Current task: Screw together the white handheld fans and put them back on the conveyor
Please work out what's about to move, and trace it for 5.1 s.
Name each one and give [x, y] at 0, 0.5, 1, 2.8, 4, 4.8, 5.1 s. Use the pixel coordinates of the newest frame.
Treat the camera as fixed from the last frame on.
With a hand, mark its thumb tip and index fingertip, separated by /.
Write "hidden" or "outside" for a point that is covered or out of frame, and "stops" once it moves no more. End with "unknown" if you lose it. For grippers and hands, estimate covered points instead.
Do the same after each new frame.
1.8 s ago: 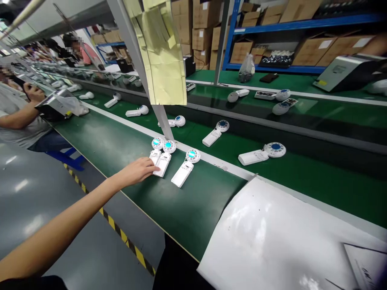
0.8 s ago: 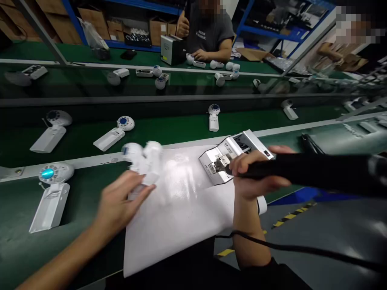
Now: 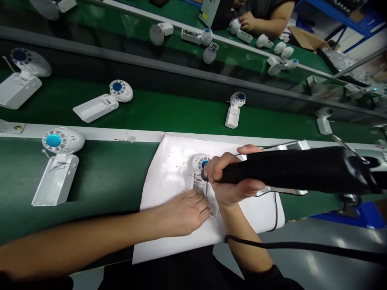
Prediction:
black electric screwdriver: [287, 170] [247, 169] outside outside [234, 174] [326, 204] [292, 186]
white handheld fan: [199, 177] [197, 175] [200, 177] [109, 107] stops
white handheld fan: [235, 110] [235, 110] [235, 110] hidden [190, 175] [195, 178] [193, 179]
right hand: [263, 188]/[238, 153] [217, 176]/[211, 157] [366, 190]/[341, 171] outside/[330, 164] [216, 200]/[202, 163] [374, 237]/[295, 167] [284, 210]/[242, 164]

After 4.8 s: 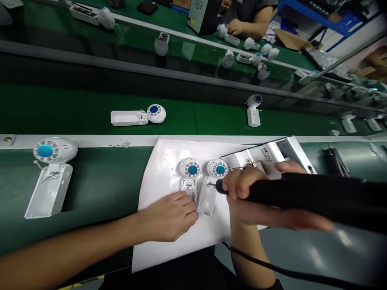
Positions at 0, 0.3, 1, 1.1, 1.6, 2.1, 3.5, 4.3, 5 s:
black electric screwdriver: [308, 196] [276, 181] outside outside [332, 189] [269, 168] [291, 182] [377, 185] [332, 199]
white handheld fan: [211, 186] [211, 186] [211, 186] [211, 186] [213, 184] [212, 188] [211, 186] [105, 116] [105, 116]
white handheld fan: [190, 180] [188, 180] [191, 144] [188, 129] outside stops
white handheld fan: [254, 110] [254, 110] [254, 110] [254, 110] [254, 110] [254, 110] [254, 110] [176, 96] [202, 182]
left hand: [193, 221]/[188, 220] [194, 221]/[190, 220] [165, 166]/[168, 167] [156, 141]/[164, 142] [206, 214]/[212, 212] [204, 213]/[208, 213] [208, 217]/[209, 213] [175, 123]/[171, 117] [200, 221]/[197, 216]
right hand: [351, 223]/[280, 163] [270, 204]/[232, 162] [377, 236]/[330, 162] outside/[339, 161] [330, 213]/[281, 162] [253, 182]/[236, 160] [281, 193]/[256, 169] [358, 188]/[320, 163] [352, 231]/[281, 173]

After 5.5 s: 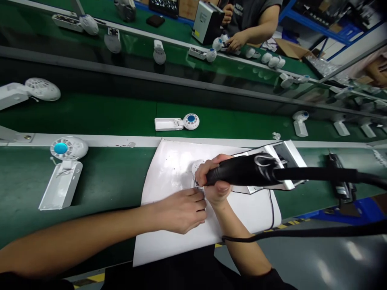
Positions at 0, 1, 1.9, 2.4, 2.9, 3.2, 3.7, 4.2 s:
black electric screwdriver: [241, 170] [299, 178] [334, 228] [360, 215] outside [363, 184] [260, 171] [242, 168]
white handheld fan: [64, 172] [64, 172] [64, 172] [64, 172] [163, 180] [202, 182] stops
white handheld fan: [198, 179] [200, 180] [207, 152] [171, 114] stops
left hand: [204, 222]/[198, 217] [202, 221]/[196, 218] [192, 176]/[192, 173] [119, 172]/[110, 164] unknown
right hand: [226, 186]/[214, 164] [304, 194]/[269, 158] [294, 229]/[295, 182] unknown

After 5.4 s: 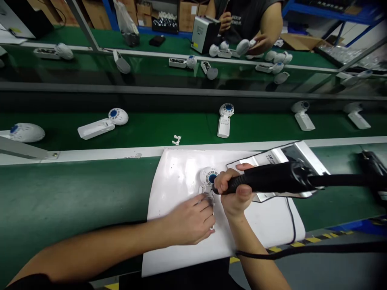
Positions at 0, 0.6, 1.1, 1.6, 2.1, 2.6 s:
black electric screwdriver: [266, 179] outside [376, 214] [260, 177] [250, 176] [346, 191]
white handheld fan: [207, 187] [187, 118] [171, 122] stops
white handheld fan: [225, 120] [225, 120] [212, 150] [203, 187] [206, 187] [208, 188]
left hand: [216, 232]/[208, 221] [189, 128]/[187, 123] [214, 176]/[209, 174] [213, 235]/[207, 225] [212, 234]/[206, 226] [211, 234]/[204, 228]
right hand: [247, 185]/[239, 168] [380, 197]/[350, 168] outside/[333, 182] [239, 187]/[231, 167] [236, 192]/[230, 167] [318, 198]/[292, 170]

